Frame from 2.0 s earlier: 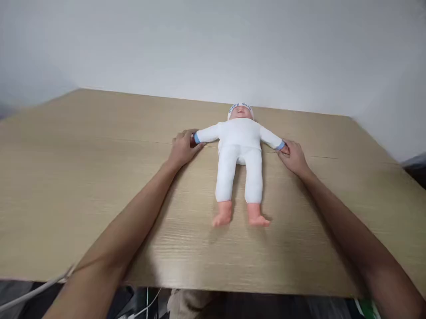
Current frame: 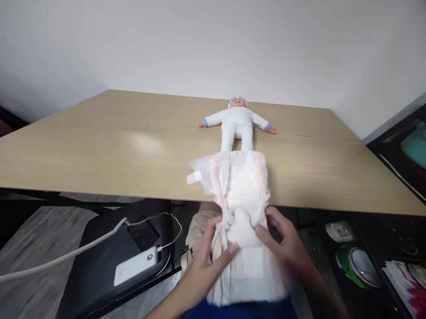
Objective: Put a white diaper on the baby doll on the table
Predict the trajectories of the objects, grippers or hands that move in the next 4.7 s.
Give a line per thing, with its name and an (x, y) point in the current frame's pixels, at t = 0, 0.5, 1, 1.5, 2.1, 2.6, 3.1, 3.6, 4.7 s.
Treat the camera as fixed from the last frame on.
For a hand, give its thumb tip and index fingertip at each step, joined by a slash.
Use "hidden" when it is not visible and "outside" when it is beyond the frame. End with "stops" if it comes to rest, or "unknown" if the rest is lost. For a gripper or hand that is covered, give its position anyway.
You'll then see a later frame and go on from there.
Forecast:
baby doll in white outfit: (237, 124) (237, 124) (237, 124) (237, 124) (235, 120) (233, 107) (237, 112) (236, 112) (234, 122)
white diaper with orange print: (242, 222) (240, 212) (234, 215) (227, 201) (233, 209) (233, 183) (231, 166) (229, 151) (231, 148)
left hand: (234, 243)/(229, 217) (234, 232)/(223, 211) (211, 217)/(217, 210) (235, 167)/(256, 162) (245, 144)/(250, 146) (243, 126)/(246, 122) (240, 121)/(242, 116) (242, 119)/(241, 113) (219, 151)/(223, 145)
right hand: (255, 227)/(255, 220) (250, 208)/(251, 189) (221, 201)/(223, 182) (220, 202)/(222, 182) (223, 190)/(221, 172) (222, 160)/(222, 149) unknown

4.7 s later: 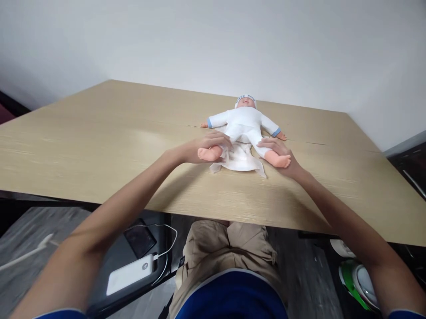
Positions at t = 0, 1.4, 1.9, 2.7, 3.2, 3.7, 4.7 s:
white diaper with orange print: (240, 158) (239, 151) (245, 129) (240, 139) (235, 137) (237, 136) (240, 150)
left hand: (225, 161)/(230, 153) (223, 145)/(223, 150) (234, 113)/(230, 120) (234, 120)/(226, 130) (235, 119)/(229, 129) (236, 118)/(237, 115) (262, 139)/(260, 134)
right hand: (266, 155)/(257, 151) (258, 155)/(255, 156) (259, 124)/(257, 130) (258, 128)/(258, 135) (241, 137)/(234, 126) (240, 137)/(236, 124) (262, 145)/(268, 145)

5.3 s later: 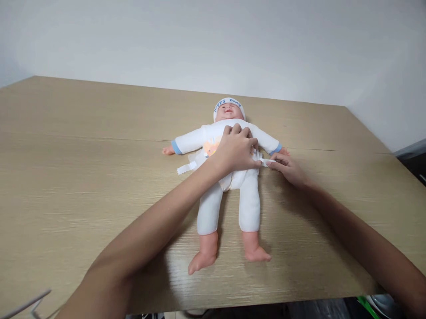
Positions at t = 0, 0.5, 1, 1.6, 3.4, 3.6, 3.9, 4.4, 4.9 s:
white diaper with orange print: (232, 175) (232, 175) (231, 175) (230, 172) (229, 172) (230, 172) (226, 167) (230, 169) (230, 169)
left hand: (261, 163)/(254, 152) (258, 161)/(255, 148) (257, 160)/(254, 146) (252, 147)/(254, 147) (188, 149)/(183, 165) (193, 145)/(187, 162) (210, 141)/(207, 156) (213, 136)/(216, 143) (211, 145)/(210, 139)
right hand: (265, 161)/(273, 168) (253, 146)/(261, 156) (253, 148)/(258, 156) (263, 143)/(255, 151) (204, 162)/(205, 165) (203, 159)/(211, 167) (217, 132)/(224, 144) (213, 144)/(225, 152) (217, 147)/(226, 145)

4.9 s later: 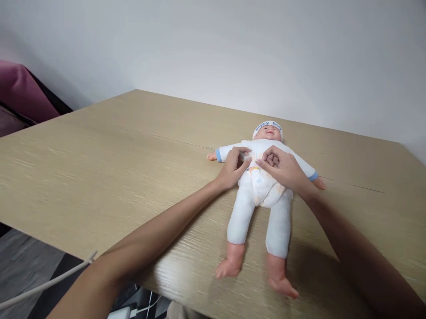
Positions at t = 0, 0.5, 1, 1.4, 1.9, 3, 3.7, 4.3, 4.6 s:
left hand: (250, 159)/(249, 154) (256, 195)/(258, 197) (262, 206)/(249, 202) (258, 201)/(246, 204) (258, 202)/(255, 199) (257, 199)/(246, 193) (255, 197)/(239, 191) (257, 198)/(248, 189) (259, 199)/(252, 191)
right hand: (257, 162)/(264, 162) (271, 203)/(273, 208) (273, 208)/(279, 212) (272, 213)/(269, 205) (269, 217)/(267, 205) (266, 219)/(267, 204) (272, 213)/(280, 200) (270, 215)/(269, 202) (265, 219)/(269, 202)

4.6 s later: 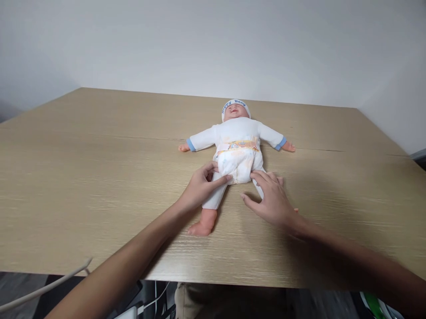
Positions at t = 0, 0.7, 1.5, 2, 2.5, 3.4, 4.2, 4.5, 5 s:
right hand: (244, 194)/(246, 179) (250, 181)/(256, 180) (247, 178)/(248, 181) (244, 179)/(242, 177) (244, 183)/(245, 181) (245, 188)/(252, 187) (247, 185)/(248, 176) stops

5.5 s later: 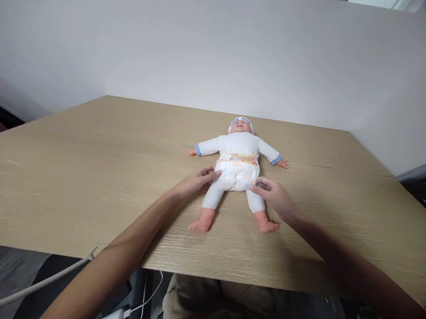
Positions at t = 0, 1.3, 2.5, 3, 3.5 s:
baby doll in white outfit: (238, 158) (238, 157) (273, 250) outside outside
white diaper with orange print: (237, 173) (238, 172) (289, 292) outside outside
left hand: (225, 172)/(227, 173) (212, 158)/(205, 143) (215, 250)/(206, 232) outside outside
right hand: (248, 188)/(250, 187) (270, 161)/(276, 148) (298, 220)/(296, 189) outside/(259, 316) outside

